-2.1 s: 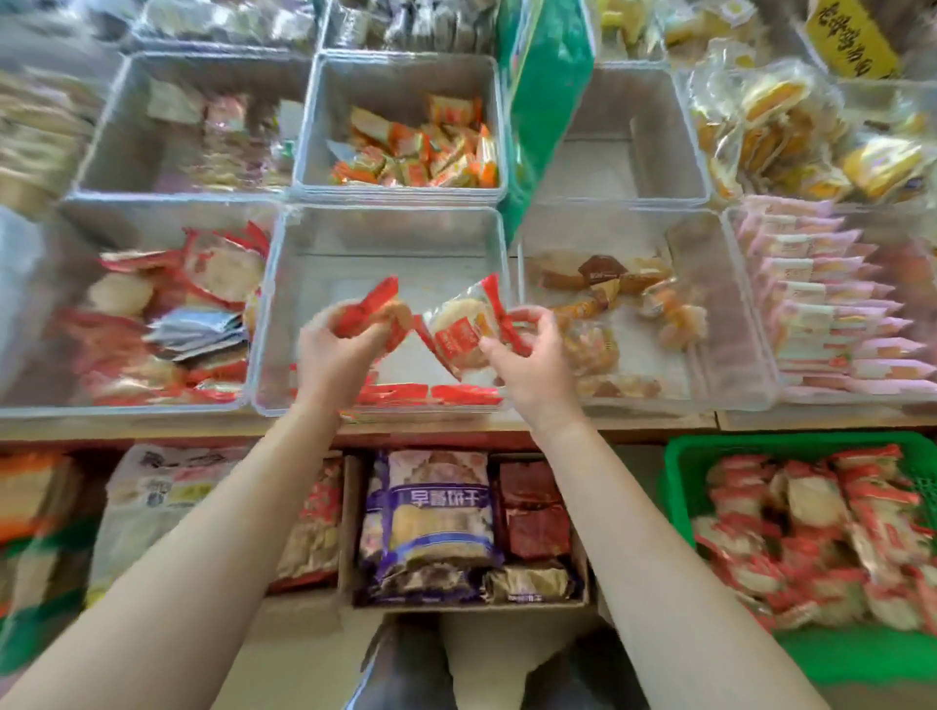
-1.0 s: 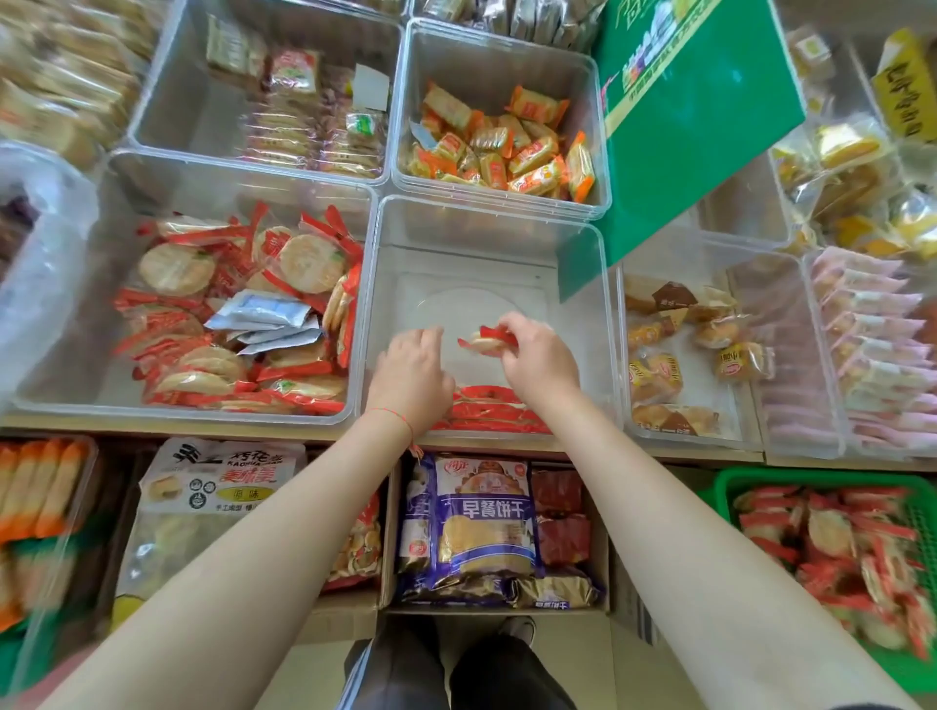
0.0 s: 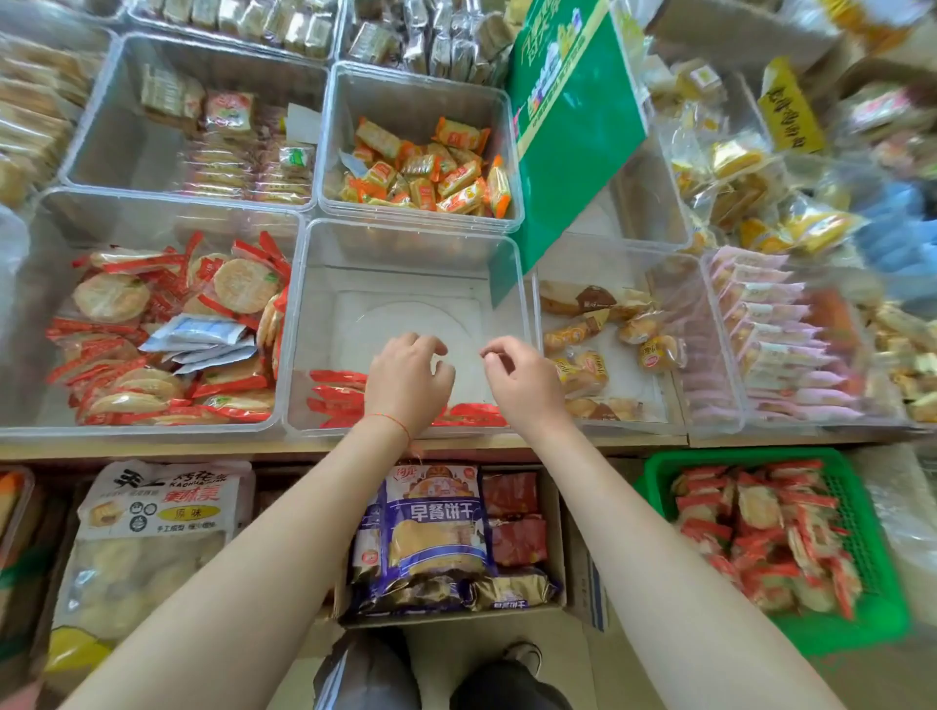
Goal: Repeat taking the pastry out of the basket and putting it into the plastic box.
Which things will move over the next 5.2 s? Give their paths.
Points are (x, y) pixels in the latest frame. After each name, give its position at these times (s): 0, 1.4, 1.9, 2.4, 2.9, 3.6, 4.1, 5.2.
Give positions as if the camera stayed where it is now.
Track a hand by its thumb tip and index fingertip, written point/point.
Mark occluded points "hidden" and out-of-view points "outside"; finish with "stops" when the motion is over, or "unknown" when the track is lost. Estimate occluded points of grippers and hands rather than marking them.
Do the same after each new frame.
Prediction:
round pastry in red-edged wrapper: hidden hidden (779, 521) (774, 524) (794, 512) (813, 498) (717, 487) (413, 357)
round pastry in red-edged wrapper: hidden (791, 507) (790, 503) (813, 524) (852, 495) (875, 509) (764, 467) (468, 400)
left hand: (442, 358)/(443, 352) (778, 540)/(768, 547) (777, 522)/(765, 524) (786, 543)/(757, 527) (801, 533)/(773, 501) (810, 488)/(797, 482) (724, 484)/(703, 470) (410, 372)/(401, 351)
right hand: (491, 352)/(482, 359) (807, 524)/(794, 497) (813, 518)/(806, 503) (818, 529)/(810, 523) (864, 523)/(851, 499) (897, 493)/(868, 495) (793, 455)/(771, 454) (487, 370)/(475, 348)

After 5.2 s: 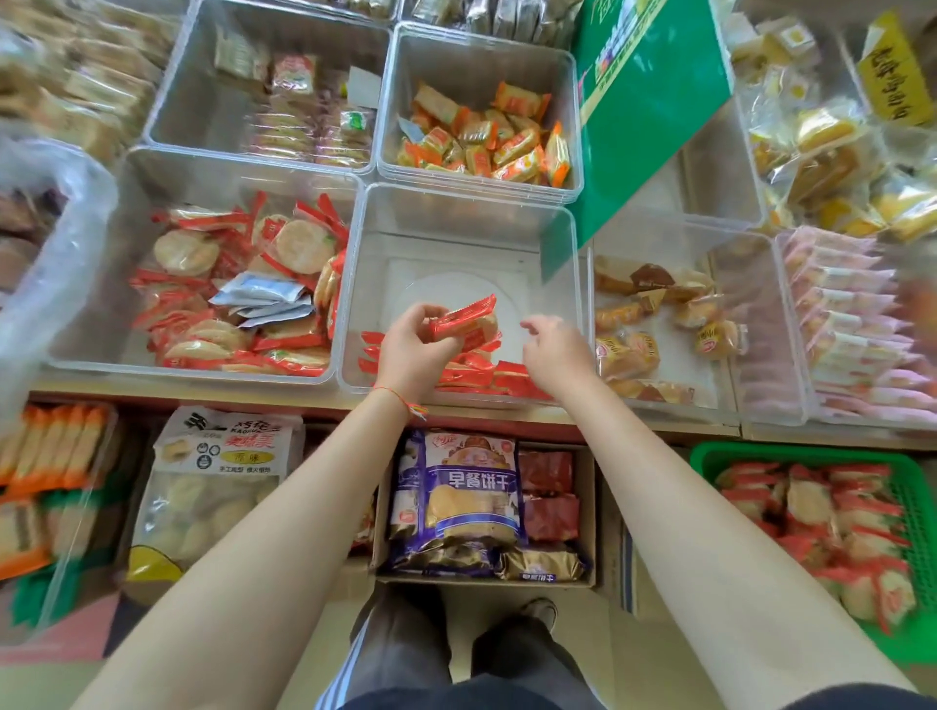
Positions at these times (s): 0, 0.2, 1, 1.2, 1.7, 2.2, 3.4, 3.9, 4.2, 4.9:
round pastry in red-edged wrapper: (463, 324) (489, 313) (502, 362) (506, 357) (532, 363) stops
round pastry in red-edged wrapper: hidden hidden hidden hidden hidden hidden (819, 508) (785, 520) (808, 507) (647, 443)
round pastry in red-edged wrapper: hidden hidden hidden hidden hidden hidden hidden (824, 546) (877, 505) (714, 432)
left hand: (458, 338)/(450, 318) (483, 331)/(482, 308) (466, 349)/(469, 347) (471, 352)/(473, 339) (641, 396)/(636, 414) (786, 503)/(784, 511) (844, 526)/(812, 512) (796, 509)/(777, 512) (826, 498)/(805, 499) (658, 420)/(663, 424)
right hand: (533, 343)/(523, 321) (496, 332)/(487, 287) (531, 355)/(511, 352) (531, 346)/(517, 335) (683, 401)/(667, 412) (831, 519)/(816, 500) (873, 501)/(848, 493) (835, 534)/(835, 533) (879, 501)/(893, 514) (738, 432)/(734, 437)

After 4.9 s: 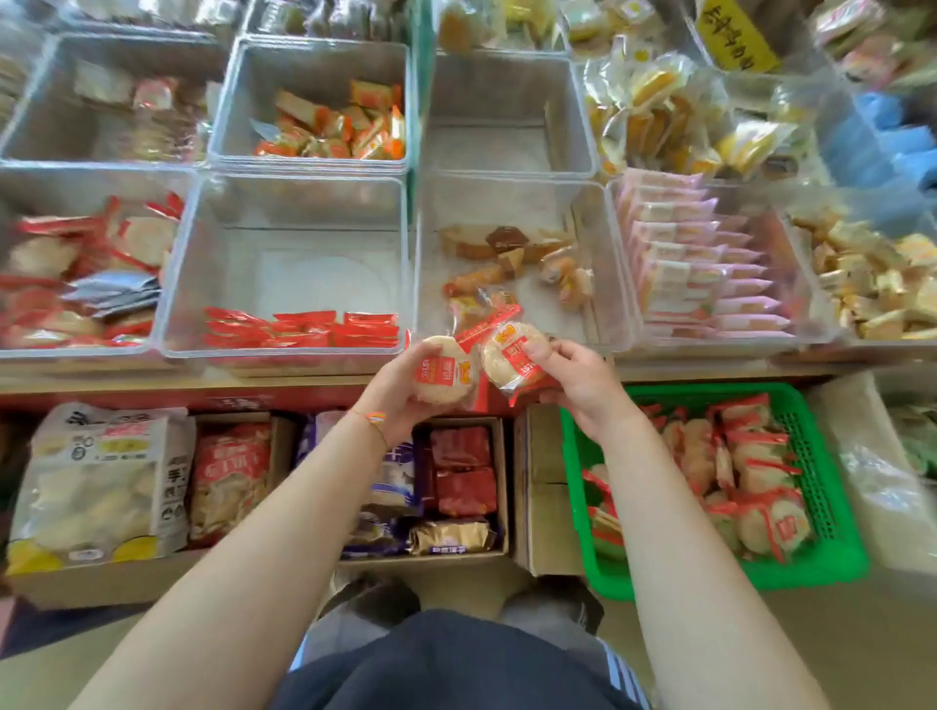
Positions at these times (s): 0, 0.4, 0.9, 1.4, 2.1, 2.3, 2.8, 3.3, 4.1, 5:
round pastry in red-edged wrapper: (441, 370) (213, 288) (179, 252) (212, 257) (249, 286) hidden hidden hidden hidden hidden
round pastry in red-edged wrapper: (512, 356) (327, 272) (272, 257) (248, 303) (250, 309) hidden hidden hidden hidden hidden
left hand: (446, 347)/(458, 352) (209, 304)/(201, 287) (171, 275)/(165, 253) (200, 270)/(192, 256) (193, 277)/(209, 235) (197, 266)/(211, 242) (197, 257)/(218, 248) (249, 282)/(247, 279) (645, 448)/(635, 453) (683, 456)/(671, 458)
right hand: (524, 349)/(530, 357) (302, 300)/(336, 275) (263, 268)/(268, 251) (245, 302)/(240, 300) (251, 292)/(240, 283) (216, 282)/(209, 294) (234, 278)/(221, 295) (301, 287)/(304, 282) (697, 460)/(696, 435) (700, 423)/(689, 428)

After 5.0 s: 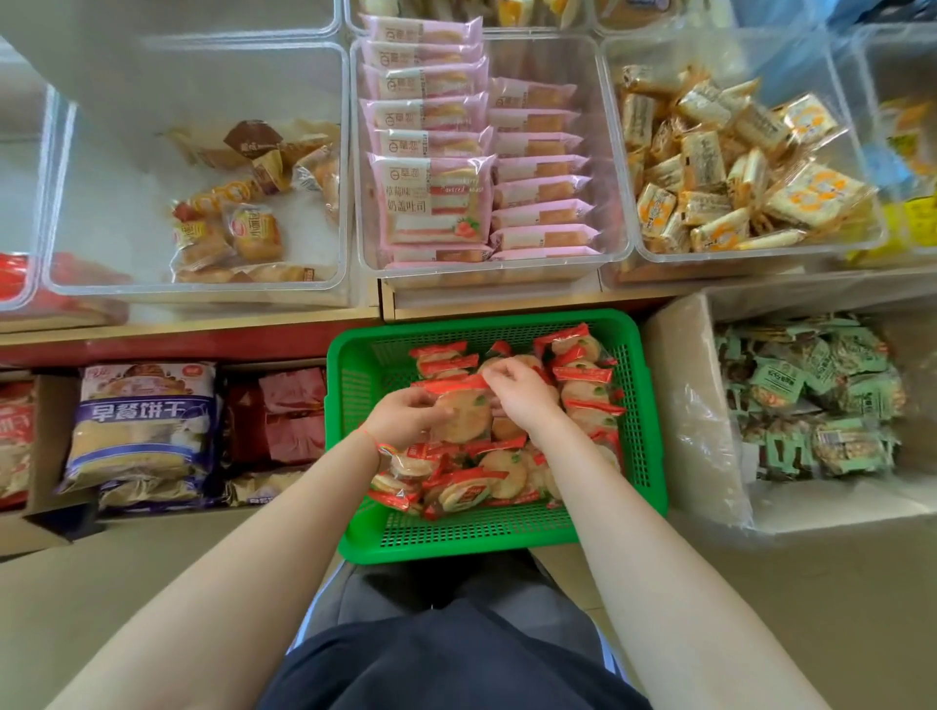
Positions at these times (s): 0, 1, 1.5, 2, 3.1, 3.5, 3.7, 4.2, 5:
round pastry in red-edged wrapper: (460, 411) (348, 396) (190, 416) outside outside outside outside outside outside
round pastry in red-edged wrapper: hidden (434, 383) (256, 408) outside outside outside outside outside outside
left hand: (454, 410)/(448, 411) (337, 344)/(380, 352) (226, 365)/(266, 382) outside outside outside outside outside outside
right hand: (486, 368)/(481, 373) (449, 357)/(459, 363) (242, 369)/(245, 376) outside outside outside outside outside outside

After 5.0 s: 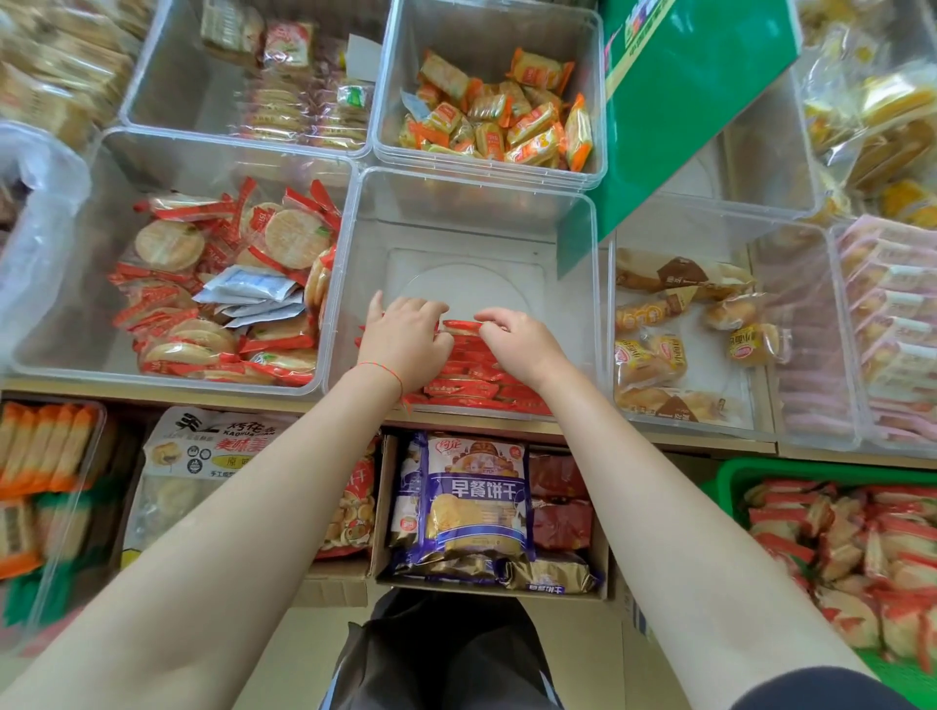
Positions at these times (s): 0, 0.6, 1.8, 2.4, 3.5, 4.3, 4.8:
round pastry in red-edged wrapper: (463, 329) (493, 351) hidden hidden hidden hidden hidden
round pastry in red-edged wrapper: hidden hidden hidden (866, 537) (829, 524) (835, 523) (845, 513)
round pastry in red-edged wrapper: hidden hidden (857, 559) (891, 566) (894, 556) outside outside
left hand: (443, 325)/(446, 303) (602, 441)/(600, 459) (822, 551)/(805, 549) (876, 547)/(854, 529) (833, 528)/(814, 520) (828, 535)/(824, 514) (828, 518)/(848, 502)
right hand: (485, 323)/(473, 316) (654, 433)/(645, 459) (901, 568)/(871, 517) (909, 530)/(883, 524) (911, 554)/(903, 526) outside outside

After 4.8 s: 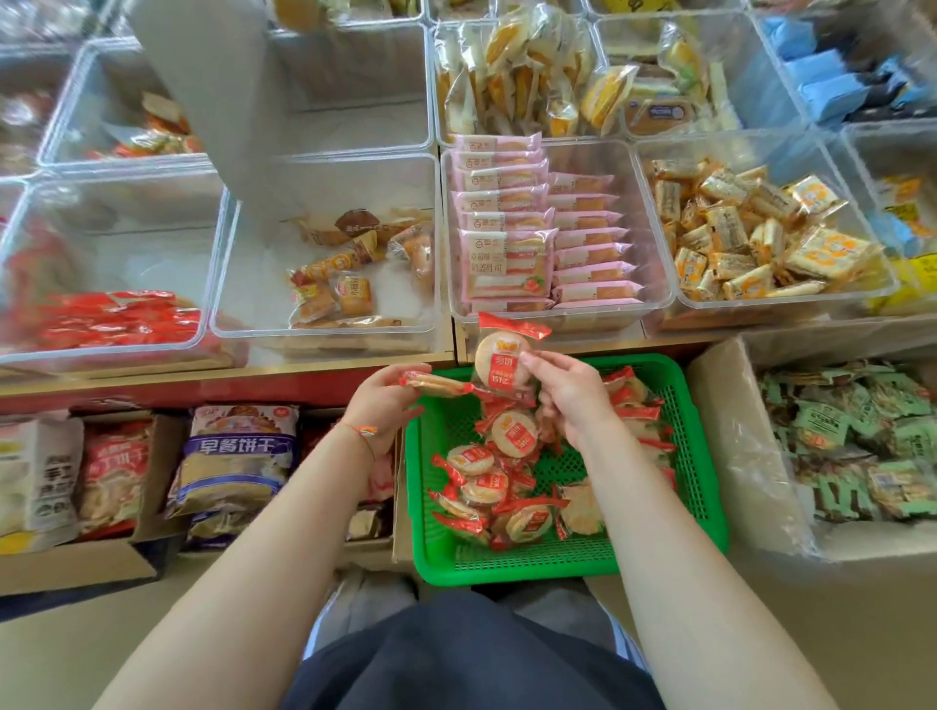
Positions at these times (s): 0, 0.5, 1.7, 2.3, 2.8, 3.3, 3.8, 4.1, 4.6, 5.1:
round pastry in red-edged wrapper: (436, 385) (190, 334) (39, 264) (71, 244) (101, 246) (146, 250) (172, 289) (169, 295) (185, 292) (185, 292)
round pastry in red-edged wrapper: (507, 359) (268, 342) (151, 272) (145, 261) (183, 301) stops
left hand: (423, 392)/(433, 374) (149, 342)/(178, 331) (12, 262)/outside (63, 260)/(53, 235) (93, 251)/(80, 236) (128, 254)/(128, 225) (148, 290)/(168, 294) (137, 295)/(163, 282) (119, 318)/(112, 339) (342, 390)/(353, 398)
right hand: (522, 360)/(524, 356) (271, 336)/(250, 336) (127, 256)/(158, 247) (124, 251)/(138, 243) (173, 280)/(176, 279) (157, 251)/(143, 234) (168, 274)/(175, 279) (169, 279)/(174, 280) (161, 316)/(165, 329) (411, 392)/(406, 400)

